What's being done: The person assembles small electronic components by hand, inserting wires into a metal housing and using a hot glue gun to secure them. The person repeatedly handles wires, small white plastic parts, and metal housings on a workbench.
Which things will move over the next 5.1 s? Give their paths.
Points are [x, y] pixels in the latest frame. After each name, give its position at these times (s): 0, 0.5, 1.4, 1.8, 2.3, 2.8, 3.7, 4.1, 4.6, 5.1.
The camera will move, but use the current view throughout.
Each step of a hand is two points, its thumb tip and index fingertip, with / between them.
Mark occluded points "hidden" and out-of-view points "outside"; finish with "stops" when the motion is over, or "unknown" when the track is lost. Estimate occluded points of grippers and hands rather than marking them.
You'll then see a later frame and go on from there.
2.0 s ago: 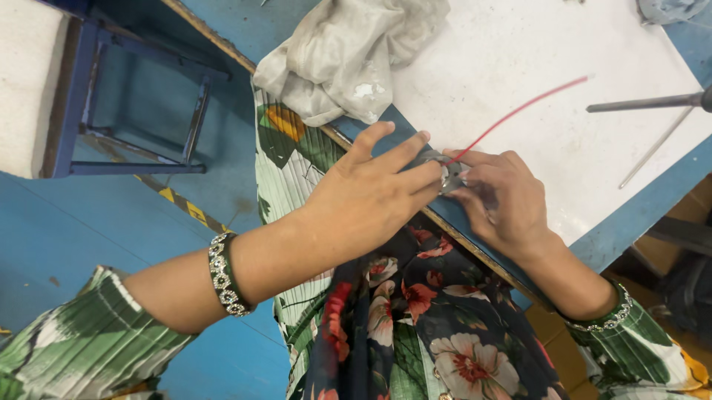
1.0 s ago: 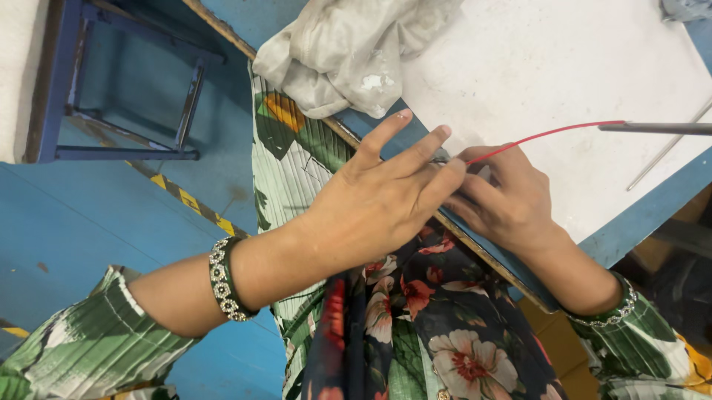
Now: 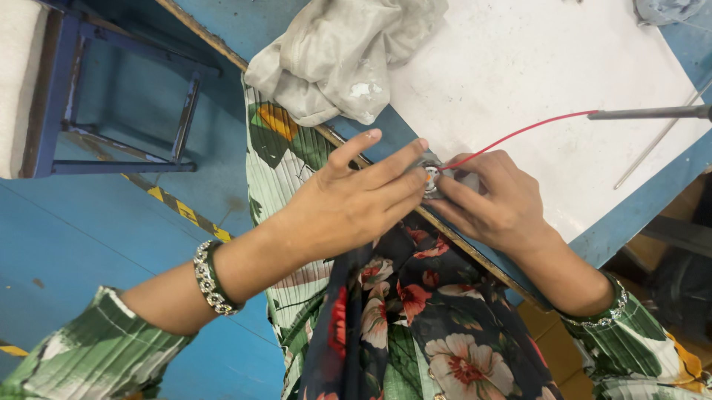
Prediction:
round grey metal housing: [434, 180] [434, 178] [431, 172] [431, 180] [432, 176] [428, 176] [417, 173] stops
white LED module with red and black wires: [431, 178] [429, 174] [430, 171] [428, 178] [430, 174] [425, 173] [417, 172] stops
left hand: [402, 199]/[414, 185] [404, 220]/[423, 187] [407, 206]/[419, 189] [396, 197]/[411, 180] [405, 188]/[408, 175] [415, 225]/[423, 186] [405, 200]/[410, 187] [407, 196]/[414, 182] [407, 198]/[416, 182] [440, 197]/[421, 135]
right hand: [434, 196]/[443, 178] [434, 194]/[457, 163] [436, 193]/[446, 178] [429, 194]/[448, 166] [435, 193]/[445, 175] [432, 194]/[449, 161] [422, 195]/[431, 157] [425, 195]/[433, 155] [424, 192]/[432, 154] [429, 156]/[425, 148]

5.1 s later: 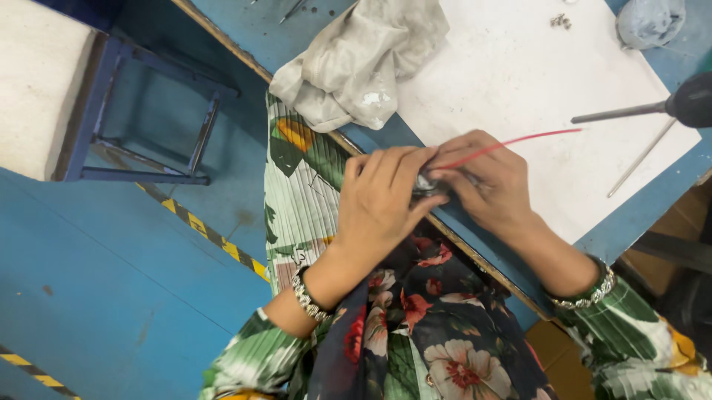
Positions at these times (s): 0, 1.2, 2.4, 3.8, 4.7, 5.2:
round grey metal housing: [428, 184] [437, 173] stops
white LED module with red and black wires: [425, 181] [453, 179] [444, 224] [443, 237] [446, 247] [448, 258]
left hand: [448, 206]/[431, 146] [450, 195]/[433, 163] [421, 228]/[420, 219] [431, 238]/[422, 234] [429, 255]/[421, 241] [435, 266]/[427, 255]
right hand: [437, 167]/[434, 160] [467, 187]/[485, 185] [455, 237]/[467, 228] [455, 229]/[463, 232] [463, 234]/[470, 244] [457, 236]/[470, 251]

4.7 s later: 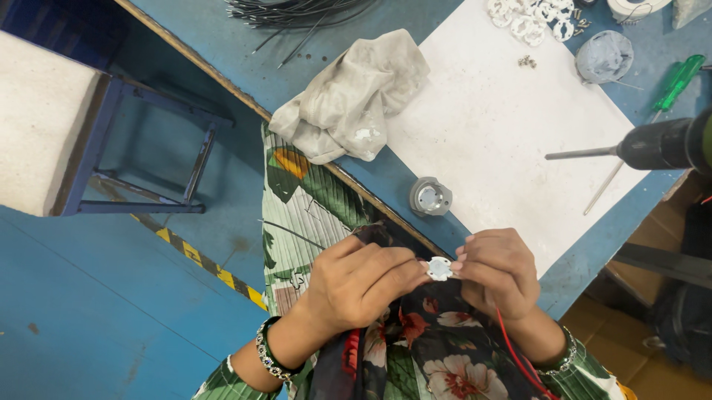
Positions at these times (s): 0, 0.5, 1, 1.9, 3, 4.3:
white LED module with red and black wires: [439, 269] [442, 279] [441, 285] [431, 216] [424, 200] [440, 188]
left hand: [424, 276]/[415, 264] [430, 287]/[422, 276] [422, 292]/[420, 280] [412, 220]/[422, 214] [411, 204]/[415, 197] [425, 185]/[425, 179]
right hand: [455, 256]/[462, 264] [450, 258]/[462, 271] [456, 265]/[460, 279] [438, 223]/[438, 223] [434, 193]/[440, 187] [445, 188]/[449, 184]

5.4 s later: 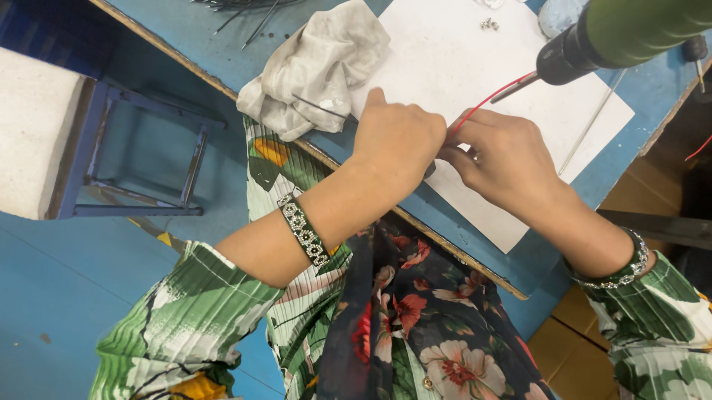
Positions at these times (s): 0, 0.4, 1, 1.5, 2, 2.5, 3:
round grey metal housing: [436, 159] [441, 162] [449, 167] [455, 172] stops
left hand: [419, 155]/[420, 148] [422, 149]/[426, 156] [420, 154]/[425, 158] [419, 162]/[423, 157] [421, 160]/[425, 161] [427, 160]/[428, 156] [425, 153]/[425, 149]
right hand: [442, 152]/[445, 141] [447, 152]/[453, 139] [494, 109]/[494, 103] [434, 189]/[448, 154] [423, 187]/[446, 159] stops

